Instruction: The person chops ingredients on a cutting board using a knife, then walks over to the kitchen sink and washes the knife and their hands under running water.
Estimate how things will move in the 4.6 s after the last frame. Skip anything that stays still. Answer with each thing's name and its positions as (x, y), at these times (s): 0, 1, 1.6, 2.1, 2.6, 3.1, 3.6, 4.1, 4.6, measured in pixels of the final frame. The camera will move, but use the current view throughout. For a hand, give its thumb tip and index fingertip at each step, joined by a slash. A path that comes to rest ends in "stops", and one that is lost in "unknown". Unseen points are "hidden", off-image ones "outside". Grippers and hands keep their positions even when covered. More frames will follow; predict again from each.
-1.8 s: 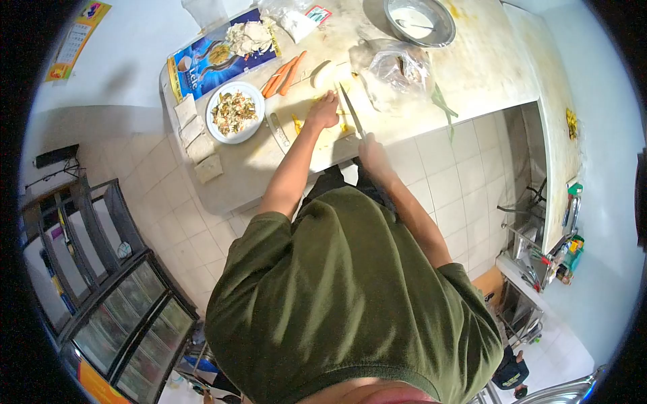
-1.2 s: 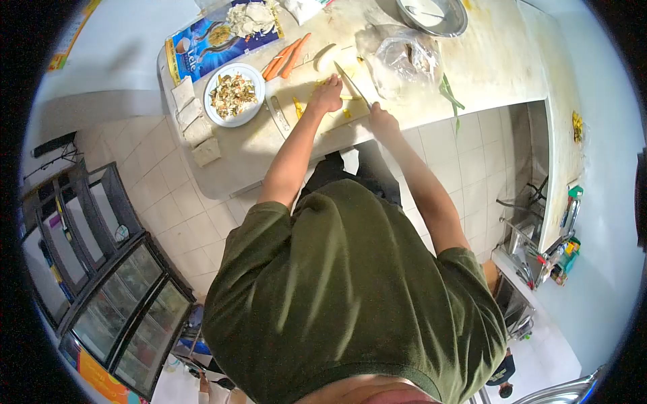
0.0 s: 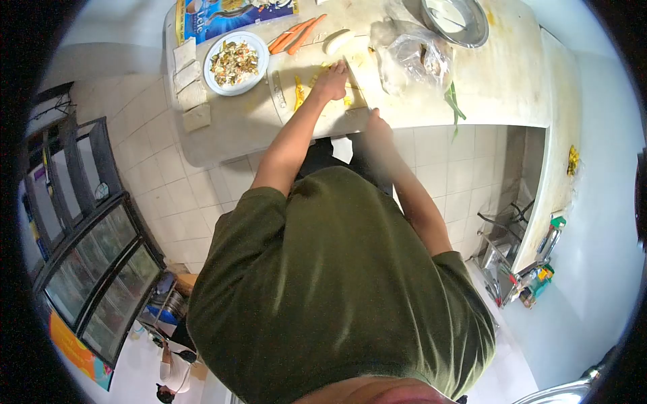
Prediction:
kitchen knife: (361, 91) (362, 90) (373, 102) (364, 91) (386, 106) (404, 121) (387, 121) (370, 92) (372, 89)
small banana peel end: hidden hidden hidden (358, 57) (366, 53) (375, 50) (334, 75) (295, 118) hidden
left hand: (337, 87)/(345, 66) (338, 85)/(339, 67) (338, 87)/(338, 67) (338, 89)/(339, 68) (341, 81)/(339, 69) (375, 56)/(376, 54) (338, 75)/(340, 67) (302, 118)/(298, 109) (273, 152)/(267, 145)
right hand: (369, 121)/(374, 118) (375, 115)/(380, 113) (385, 131)/(392, 130) (378, 111)/(383, 110) (403, 127)/(407, 126) (411, 148)/(411, 155) (393, 146)/(397, 150) (383, 114)/(389, 112) (389, 111)/(394, 106)

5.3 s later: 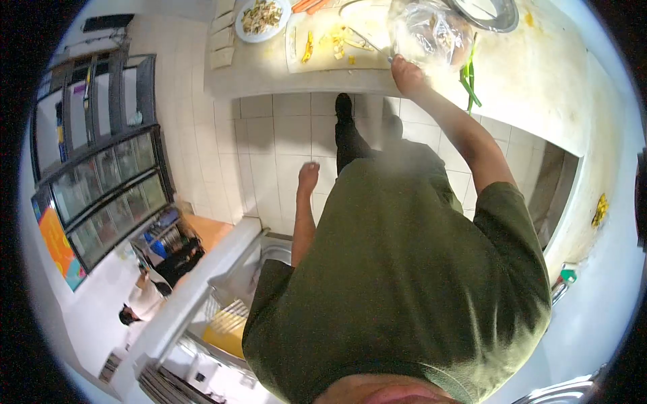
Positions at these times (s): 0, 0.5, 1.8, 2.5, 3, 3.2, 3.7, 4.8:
kitchen knife: (376, 50) (403, 81) (387, 78) (374, 95) (368, 82) (368, 83) (373, 78) (377, 93)
thin pale banana peel strip: (345, 41) (345, 41) hidden hidden (352, 55) stops
left hand: (321, 169)/(317, 165) (351, 211)/(353, 214) (358, 44)/(360, 41) (364, 41)/(365, 41) (350, 56)/(359, 48) stops
right hand: (396, 74)/(399, 72) (411, 98)/(422, 111) (388, 96)/(392, 101) (368, 114)/(373, 123) (365, 100)/(372, 107) (364, 101)/(373, 106) (374, 106)/(380, 109) (377, 119)/(385, 122)

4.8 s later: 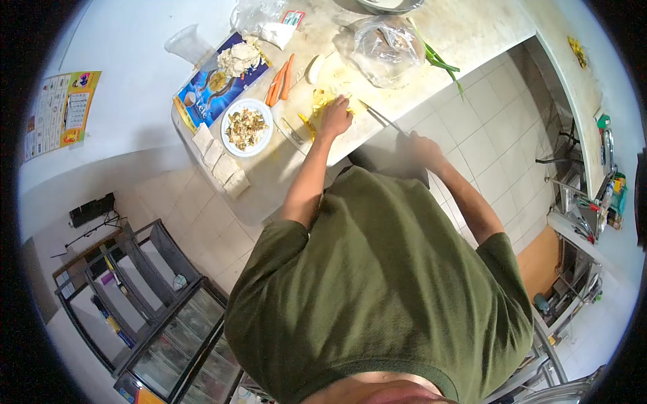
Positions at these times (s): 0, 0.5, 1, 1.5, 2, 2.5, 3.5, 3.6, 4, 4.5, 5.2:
kitchen knife: (390, 123) (368, 116) (379, 121) (366, 112) (371, 113) (360, 110) (361, 109) (361, 107) (372, 107) (377, 103) (369, 99)
thin pale banana peel strip: (351, 110) (341, 106) (339, 105) (338, 105) (338, 105) (338, 104) (338, 104) (339, 104) hidden hidden hidden
right hand: (407, 142)/(413, 140) (382, 137)/(389, 135) (394, 142)/(401, 139) (381, 132)/(387, 130) (384, 134)/(392, 133) (376, 129)/(382, 127) (385, 125)/(389, 122) (387, 122)/(389, 119) (394, 117)/(394, 113) (396, 113)/(392, 105) (391, 109)/(386, 99)

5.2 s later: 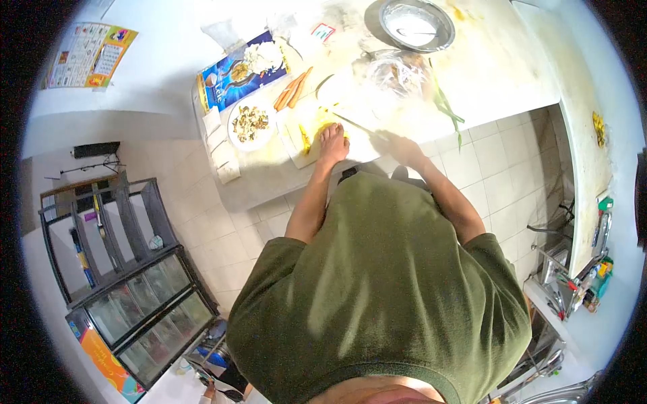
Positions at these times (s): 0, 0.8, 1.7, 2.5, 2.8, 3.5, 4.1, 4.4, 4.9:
kitchen knife: (364, 129) (361, 128) (365, 128) (370, 131) (366, 128) (380, 127) (361, 130) (374, 126) (348, 136)
left hand: (346, 140)/(339, 124) (340, 143)/(336, 126) (348, 140)/(337, 125) (349, 141)/(336, 126) (347, 141)/(336, 127) (347, 121)/(340, 116) (351, 143)/(340, 135) (345, 131)/(343, 124) (334, 140)/(321, 122)
right hand: (381, 144)/(381, 133) (380, 142)/(386, 136) (388, 137)/(390, 134) (389, 139)/(393, 136) (387, 136)/(388, 132) (397, 139)/(401, 143) (372, 143)/(378, 142) (385, 144)/(393, 150) (356, 154)/(366, 159)

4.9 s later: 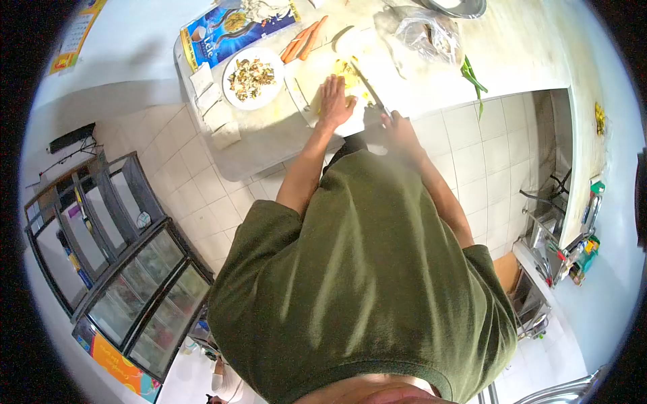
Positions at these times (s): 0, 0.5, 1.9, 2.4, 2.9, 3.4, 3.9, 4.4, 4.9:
kitchen knife: (374, 95) (359, 93) (368, 108) (370, 99) (391, 102) (407, 90) (429, 98) (414, 96) (416, 96)
left hand: (355, 97)/(340, 77) (327, 106)/(318, 97) (352, 89)/(349, 76) (326, 80)/(320, 65) (360, 82)/(351, 72) (347, 82)/(343, 74) (353, 86)/(342, 75) (355, 91)/(347, 76) (363, 96)/(348, 84)
right hand: (385, 115)/(393, 120) (368, 118)/(378, 119) (375, 128)/(380, 135) (377, 122)/(383, 120) (399, 123)/(396, 128) (424, 110)/(422, 120) (445, 115)/(447, 119) (432, 112)/(435, 113) (432, 113)/(429, 105)

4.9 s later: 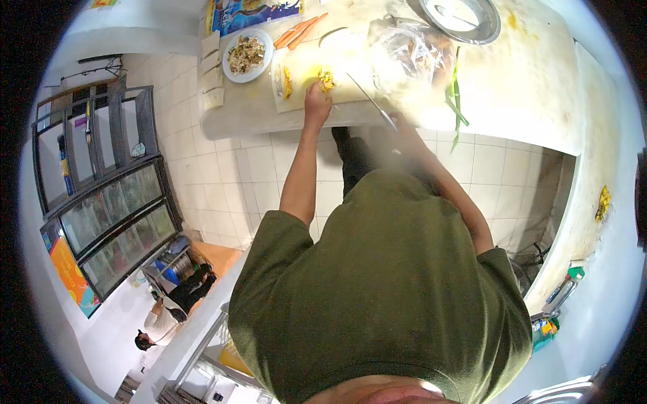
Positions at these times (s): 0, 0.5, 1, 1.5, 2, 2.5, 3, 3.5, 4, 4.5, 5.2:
kitchen knife: (376, 106) (377, 109) (369, 77) (358, 83) (379, 112) (340, 91) (328, 103) (318, 101) (319, 89) stops
yellow banana peel strip: (286, 82) (286, 82) (286, 82) (287, 79) (290, 82) (298, 77) (297, 78) (296, 79) (301, 70) stops
left hand: (330, 95)/(320, 80) (334, 85)/(329, 74) (304, 95)/(297, 89) (302, 93)/(294, 87) (288, 80)/(292, 75) (295, 99)/(290, 91) (295, 93)/(293, 85) (296, 97)/(294, 85) (301, 86)/(298, 72) stops
right hand: (386, 127)/(389, 118) (390, 130)/(394, 123) (374, 80)/(376, 69) (379, 100)/(386, 92) (397, 140)/(405, 141) (349, 116)/(361, 128) (341, 133)/(353, 135) (323, 127)/(334, 123) (313, 111)/(320, 123) (320, 107)/(327, 114) (320, 106)/(328, 119)

